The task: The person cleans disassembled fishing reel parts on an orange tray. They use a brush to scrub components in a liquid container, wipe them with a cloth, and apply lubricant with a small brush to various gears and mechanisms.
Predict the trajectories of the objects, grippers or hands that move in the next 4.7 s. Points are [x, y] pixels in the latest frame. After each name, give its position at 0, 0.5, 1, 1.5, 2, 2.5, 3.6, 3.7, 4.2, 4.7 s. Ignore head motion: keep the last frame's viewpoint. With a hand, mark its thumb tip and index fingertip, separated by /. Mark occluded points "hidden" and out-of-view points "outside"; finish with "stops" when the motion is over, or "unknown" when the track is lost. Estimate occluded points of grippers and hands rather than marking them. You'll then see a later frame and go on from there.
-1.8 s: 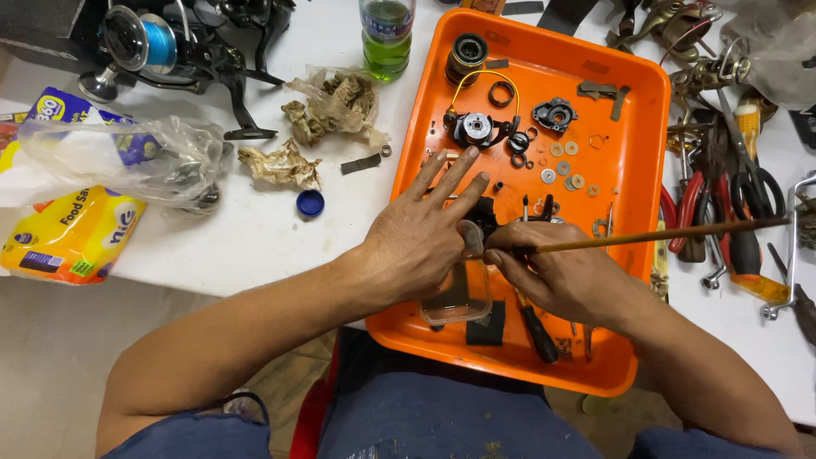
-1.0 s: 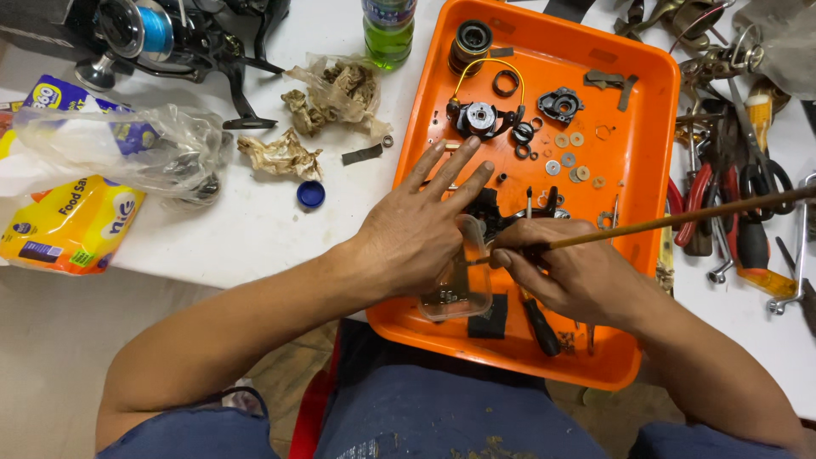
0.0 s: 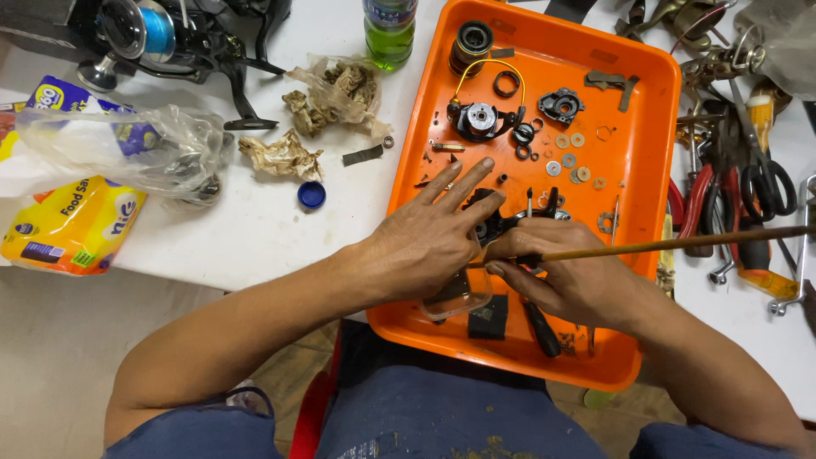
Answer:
long wooden-handled brush: [640, 247] [635, 256] [634, 244] [632, 241] [624, 238] [628, 248] stops
left hand: [491, 304]/[463, 258] [444, 250]/[446, 248] [443, 258]/[441, 253] [446, 260]/[447, 247] [447, 260]/[447, 251] [447, 248]/[444, 236] [450, 267]/[442, 249] [449, 260]/[439, 248] [450, 262]/[439, 253] [443, 268]/[436, 250]
right hand: [491, 269]/[486, 260] [484, 266]/[483, 257] [487, 259]/[490, 255] stops

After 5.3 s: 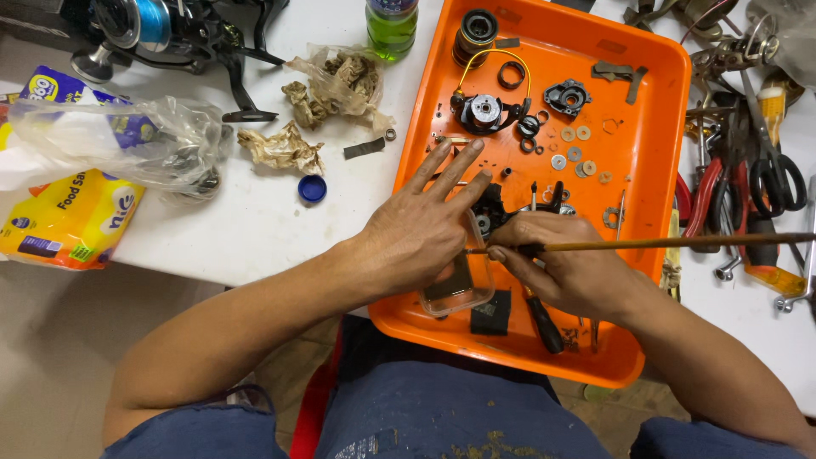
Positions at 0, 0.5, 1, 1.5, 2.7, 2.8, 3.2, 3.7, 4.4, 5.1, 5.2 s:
long wooden-handled brush: [640, 244] [638, 229] [650, 225] [649, 234] [642, 252] [647, 250] [646, 246] [643, 250] [642, 268] [632, 256] [632, 268]
left hand: [450, 260]/[446, 242] [451, 241]/[447, 231] [445, 249]/[445, 231] [451, 232]/[444, 227] [454, 230]/[448, 227] [451, 240]/[452, 227] [447, 251]/[449, 231] [445, 232]/[450, 229] stops

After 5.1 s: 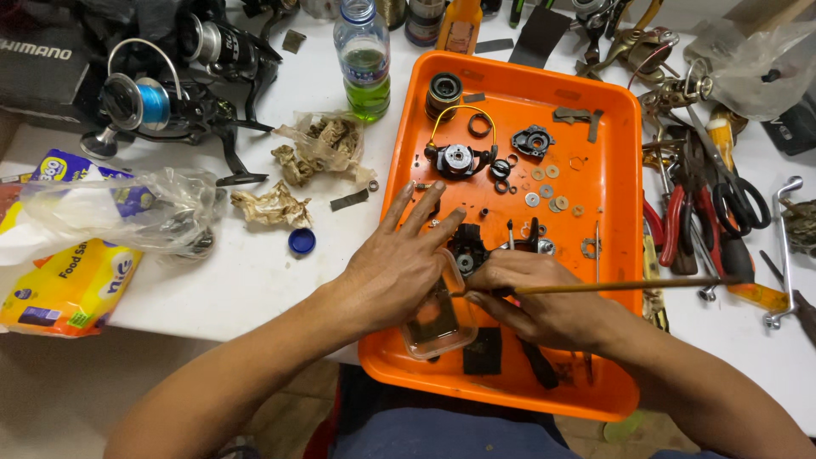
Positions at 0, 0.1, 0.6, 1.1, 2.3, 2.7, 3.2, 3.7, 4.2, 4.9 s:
long wooden-handled brush: [599, 287] [602, 297] [617, 304] [607, 308] [614, 302] [612, 307] [618, 314] [608, 299] [611, 291] [612, 261]
left hand: [430, 287]/[437, 266] [431, 281]/[437, 268] [431, 280]/[437, 268] [430, 278]/[436, 265] [427, 276]/[425, 270] [427, 273]/[421, 272] [429, 271]/[423, 272] [429, 274]/[422, 275] [429, 275]/[427, 270] [429, 283]/[418, 281]
right hand: [470, 298]/[470, 294] [474, 290]/[470, 284] [471, 296]/[471, 292] [471, 297]/[476, 298] [474, 293]/[465, 291] [473, 291]/[459, 286] [469, 294]/[454, 291] [473, 291]/[464, 288] [474, 287]/[461, 284] [479, 277]/[472, 273]

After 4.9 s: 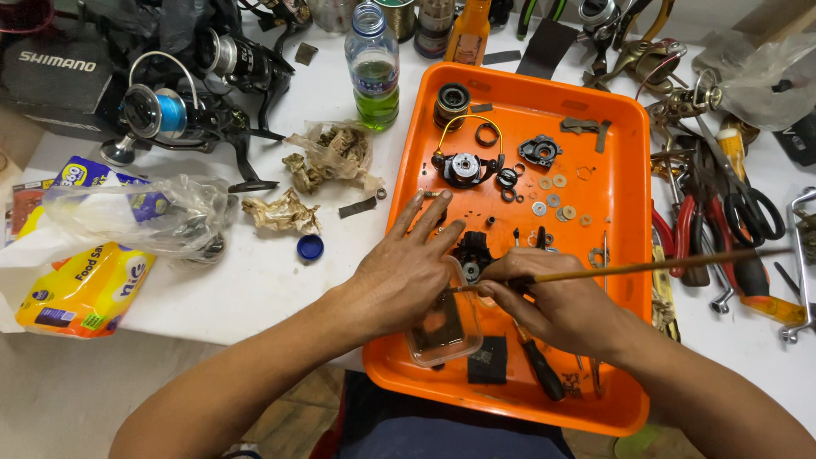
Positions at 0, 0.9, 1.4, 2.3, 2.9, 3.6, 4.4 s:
long wooden-handled brush: [618, 269] [607, 295] [637, 277] [691, 121] [630, 150] [649, 156] [649, 156]
left hand: [434, 289]/[424, 287] [434, 294]/[426, 279] [432, 287]/[430, 273] [430, 295]/[425, 280] [435, 299]/[435, 297] [459, 297]/[464, 300] [438, 328]/[445, 315]
right hand: [485, 284]/[478, 280] [475, 293]/[466, 288] [499, 283]/[493, 281] [639, 198]/[676, 209] [627, 177]/[671, 182] [484, 309]/[487, 292] [495, 281]/[501, 264]

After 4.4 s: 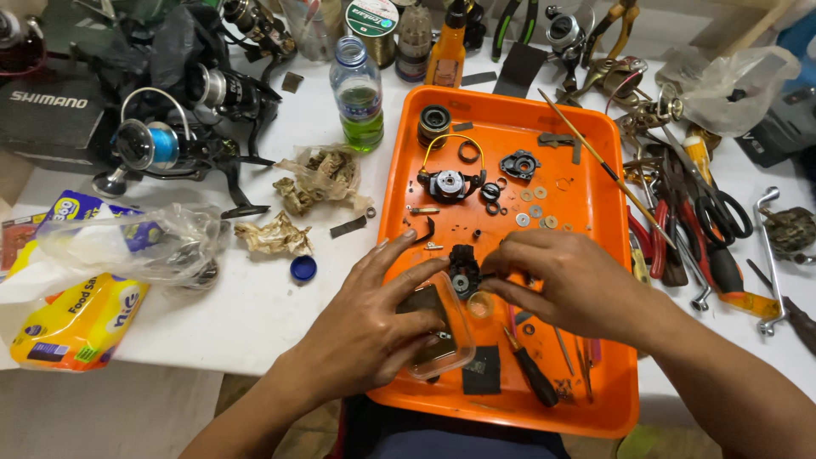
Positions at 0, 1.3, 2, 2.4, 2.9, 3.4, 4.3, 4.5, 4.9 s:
crumpled stained cloth: [273, 237] [536, 218] [544, 248] [532, 243] [515, 245] [526, 264] [523, 237] [521, 239] [568, 212]
small metal bearing: hidden [515, 210] [559, 243] hidden hidden hidden hidden hidden hidden
left hand: [432, 341]/[438, 327] [507, 220]/[501, 217] [533, 263]/[555, 210] [531, 257]/[533, 206] [505, 242]/[509, 243] [530, 258]/[512, 273] [524, 224]/[514, 235] [530, 250]/[520, 229] [444, 210]/[512, 162]
right hand: [484, 291]/[489, 275] [570, 228]/[535, 211] [555, 254]/[553, 244] [539, 243]/[533, 237] [517, 258]/[530, 231] [527, 276]/[535, 287] [528, 248]/[528, 259] [530, 250]/[536, 248] [566, 228]/[567, 236]

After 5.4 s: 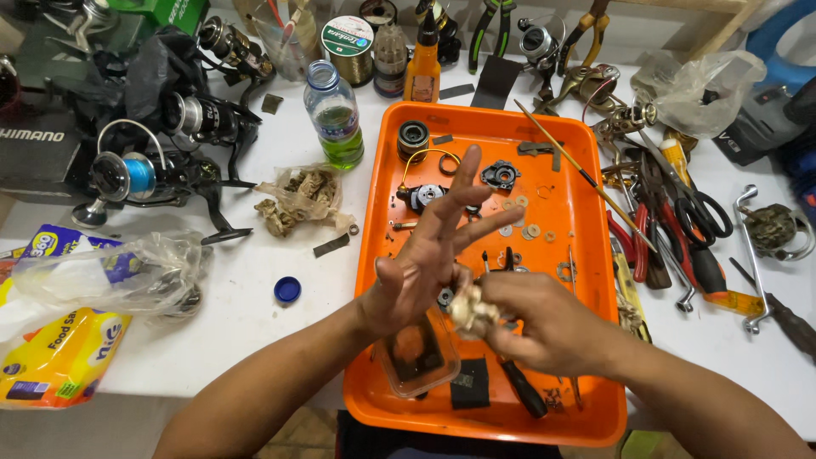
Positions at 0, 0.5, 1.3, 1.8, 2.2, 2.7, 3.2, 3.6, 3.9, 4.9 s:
crumpled stained cloth: [473, 309] [482, 300] [536, 263] [490, 303] [536, 253] [533, 226] [504, 262] [501, 257] [492, 248] [490, 255]
left hand: [385, 265]/[489, 195] [462, 398]/[523, 247] [429, 425]/[485, 255] [433, 426]/[504, 262] [373, 258]/[495, 184] [506, 279]/[509, 217] [498, 259]/[495, 255] [494, 252]/[489, 245] [500, 266]/[493, 241] [496, 265]/[490, 234]
right hand: [484, 324]/[490, 327] [486, 310]/[504, 308] [537, 255]/[559, 290] [490, 310]/[492, 327] [515, 269]/[537, 264] [550, 243]/[543, 263] [517, 271]/[507, 274] [514, 268]/[508, 250] [521, 267]/[512, 249] [529, 236]/[533, 207]

